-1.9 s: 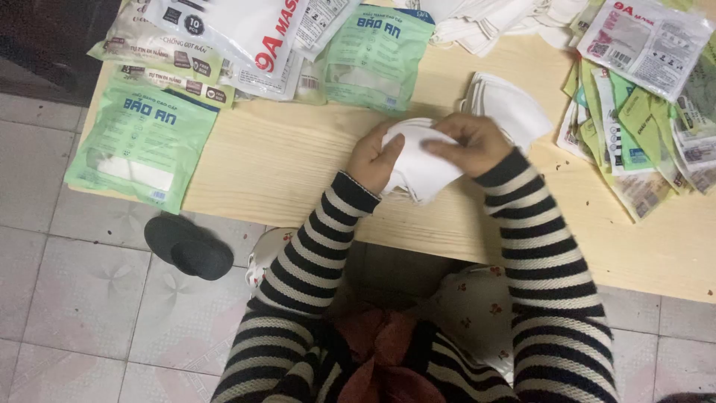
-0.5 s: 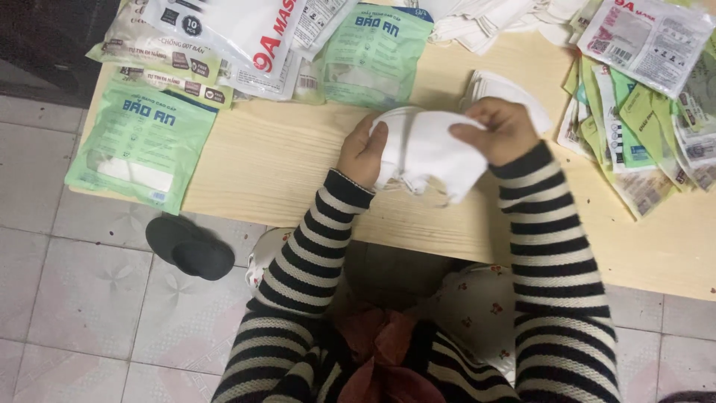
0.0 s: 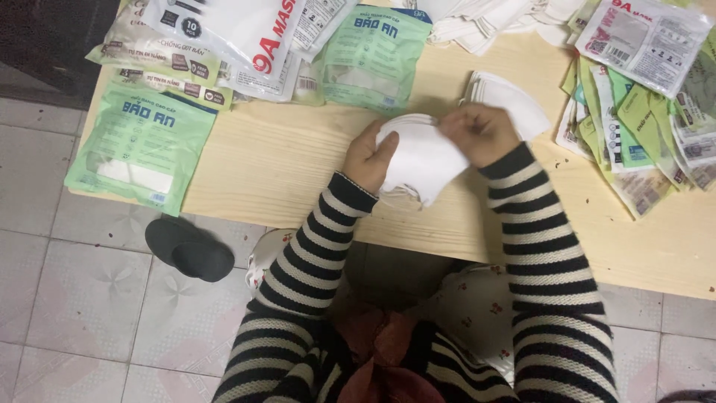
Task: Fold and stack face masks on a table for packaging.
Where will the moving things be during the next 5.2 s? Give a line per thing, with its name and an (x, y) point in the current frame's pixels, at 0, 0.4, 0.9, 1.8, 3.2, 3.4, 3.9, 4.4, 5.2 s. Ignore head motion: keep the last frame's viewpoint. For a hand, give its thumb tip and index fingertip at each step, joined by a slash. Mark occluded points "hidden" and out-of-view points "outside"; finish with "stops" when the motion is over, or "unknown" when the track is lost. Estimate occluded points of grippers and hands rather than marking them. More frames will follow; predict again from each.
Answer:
white face mask: (510, 103) (500, 107) (500, 106) (442, 150) hidden hidden hidden hidden hidden
white face mask: hidden hidden hidden (509, 97) (500, 106) (500, 107) (496, 112) (424, 164) hidden
left hand: (396, 133)/(402, 120) (394, 130)/(399, 118) (393, 131)/(399, 120) (387, 123)/(392, 114) (395, 131)/(399, 118) (393, 130)/(396, 117) (385, 129)/(387, 114) (398, 129)/(403, 118) (393, 132)/(395, 118)
right hand: (438, 120)/(439, 119) (497, 112)/(528, 95) (499, 121)/(537, 89) (444, 131)/(455, 117) (500, 118)/(529, 101) (509, 114)/(531, 96) (516, 92)/(534, 91) (421, 143)/(432, 132) (497, 120)/(530, 96)

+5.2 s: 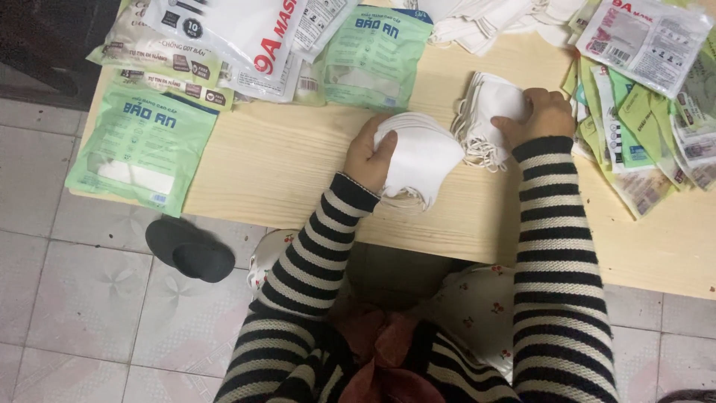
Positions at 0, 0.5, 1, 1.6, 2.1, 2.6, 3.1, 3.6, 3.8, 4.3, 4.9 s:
stack of white face masks: (418, 156) (418, 157) (416, 157) (416, 156) (421, 161) (419, 159) (404, 152) (413, 161) (402, 157) (415, 160) (420, 163)
white face mask: (498, 107) (496, 106) (497, 107) (426, 167) hidden hidden hidden hidden hidden hidden hidden
white face mask: hidden hidden hidden (510, 106) (496, 108) (495, 117) (472, 147) (429, 158) (437, 140) (428, 167) hidden
left hand: (392, 132)/(395, 117) (392, 142)/(412, 138) (394, 144)/(410, 140) (404, 133)/(412, 141) (403, 138)/(410, 139) (400, 133)/(407, 134) (393, 130)/(395, 131) (404, 132)/(411, 147) (391, 132)/(397, 145) (403, 134)/(406, 144) (404, 142)/(406, 144)
right hand: (496, 119)/(529, 96) (512, 114)/(528, 97) (517, 111)/(525, 108) (429, 146)/(437, 131) (505, 121)/(529, 97) (515, 106)/(530, 100) (491, 118)/(504, 107) (443, 136)/(452, 126) (465, 118)/(474, 107) (441, 135)/(445, 128) (499, 120)/(528, 94)

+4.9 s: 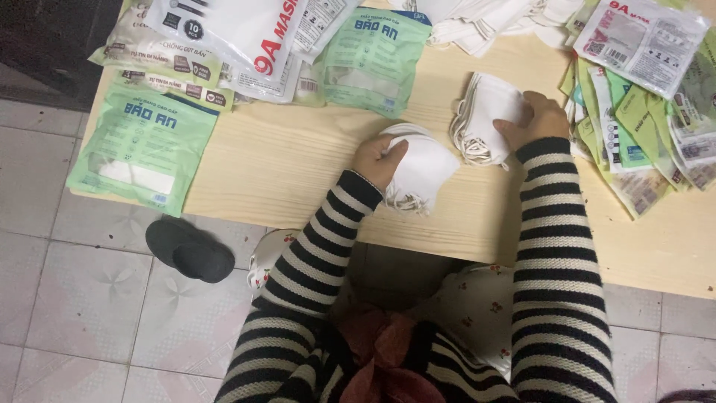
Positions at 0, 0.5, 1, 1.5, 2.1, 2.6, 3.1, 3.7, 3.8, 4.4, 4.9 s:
stack of white face masks: (420, 163) (418, 165) (413, 162) (406, 162) (400, 160) (414, 160) (398, 154) (416, 155) (417, 157) (414, 161) (413, 162)
white face mask: (494, 110) (493, 111) (503, 115) (436, 156) (437, 140) (424, 154) (447, 139) hidden hidden hidden hidden
white face mask: hidden hidden hidden hidden hidden (500, 105) (500, 105) (500, 105) (500, 105) (509, 104) (428, 153)
left hand: (404, 142)/(406, 144) (402, 136)/(400, 126) (390, 132)/(395, 127) (390, 127)/(401, 125) (391, 120)/(403, 122) (398, 121)/(412, 128) (383, 114)/(398, 120) (399, 133)/(399, 122) (397, 133)/(398, 122) (392, 143)/(408, 130) (399, 122)/(412, 132)
right hand: (499, 120)/(527, 95) (500, 121)/(520, 103) (532, 91)/(544, 90) (451, 131)/(457, 122) (460, 109)/(470, 105) (441, 127)/(446, 123) (474, 109)/(474, 105) (509, 107)/(523, 92) (502, 121)/(540, 89) (536, 92)/(545, 89) (444, 129)/(453, 118)

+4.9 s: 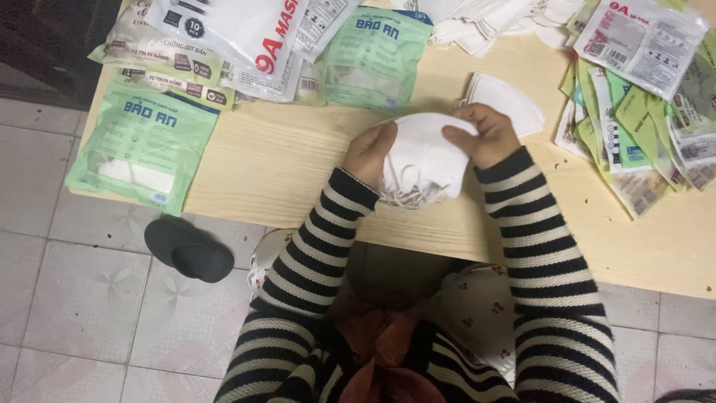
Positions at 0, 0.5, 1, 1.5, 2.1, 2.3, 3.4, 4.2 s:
white face mask: (427, 152) (417, 154) (416, 163) (444, 152) hidden hidden hidden hidden
white face mask: (508, 101) (508, 101) (508, 101) (508, 101) (508, 101) (498, 108) (494, 107) (482, 108)
left hand: (398, 121)/(411, 132) (392, 122)/(401, 130) (395, 128)/(396, 126) (392, 121)/(402, 134) (397, 135)/(395, 123) (396, 133)/(395, 120) (393, 133)/(401, 123) (384, 131)/(393, 122)
right hand: (443, 128)/(452, 117) (427, 139)/(434, 115) (424, 147)/(434, 130) (452, 126)/(459, 124) (526, 104)/(527, 96) (509, 115)/(536, 99) (517, 118)/(529, 100) (511, 102)/(525, 83)

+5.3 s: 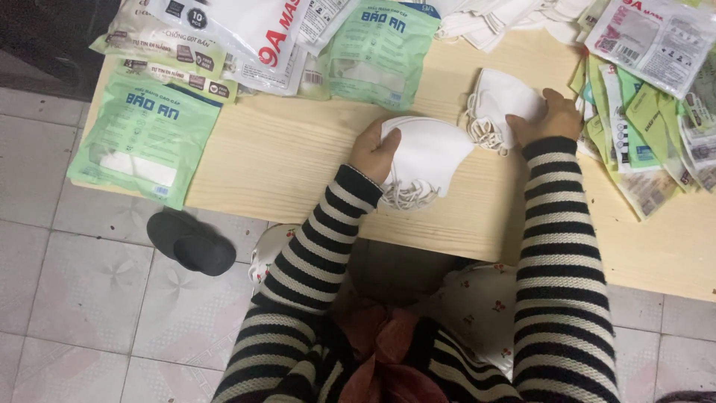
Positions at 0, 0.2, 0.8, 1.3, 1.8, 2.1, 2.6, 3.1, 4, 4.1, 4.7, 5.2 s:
white face mask: (505, 102) (504, 103) (468, 120) (427, 150) hidden hidden hidden hidden hidden hidden hidden hidden
white face mask: hidden hidden hidden (515, 101) (502, 102) (508, 103) (510, 99) (430, 150) hidden hidden hidden hidden
white face mask: hidden hidden hidden hidden hidden hidden hidden (515, 100) (508, 104) (508, 104) (517, 98) (460, 136)
left hand: (400, 127)/(401, 115) (398, 128)/(403, 116) (400, 128)/(401, 116) (403, 132)/(397, 116) (396, 138)/(394, 112) (397, 144)/(401, 102) (399, 142)/(412, 133) (405, 128)/(408, 139) (400, 134)/(398, 133) (402, 134)/(406, 125) (390, 128)/(401, 116) (402, 117)/(415, 129)
right hand: (510, 118)/(545, 92) (516, 111)/(546, 91) (504, 96)/(508, 93) (450, 127)/(453, 127) (501, 116)/(534, 96) (505, 119)/(546, 93) (549, 90)/(554, 88) (445, 136)/(451, 131) (512, 117)/(551, 87) (510, 119)/(552, 88) (554, 79)/(570, 76) (486, 112)/(496, 103)

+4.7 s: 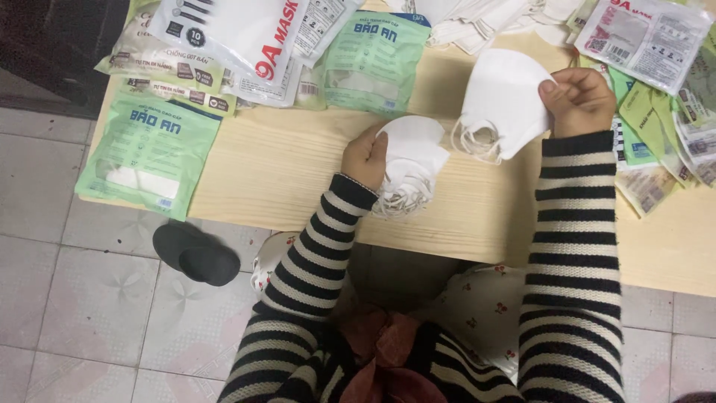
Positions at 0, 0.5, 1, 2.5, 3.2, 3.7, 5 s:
white face mask: (505, 101) (452, 140) (430, 153) hidden hidden hidden hidden
white face mask: hidden hidden (504, 100) (478, 123) (442, 138) (423, 151) hidden
white face mask: hidden hidden hidden hidden (503, 100) (503, 100) (493, 111)
left hand: (383, 134)/(393, 122) (392, 123)/(406, 135) (402, 125)/(410, 128) (372, 123)/(382, 121) (391, 127)/(397, 121) (393, 126)/(399, 123) (404, 163)/(410, 157)
right hand: (541, 81)/(556, 78) (476, 116)/(485, 107) (451, 126)/(455, 121) (490, 113)/(500, 103) (451, 125)/(464, 121) (432, 144)/(443, 138) (511, 110)/(528, 97)

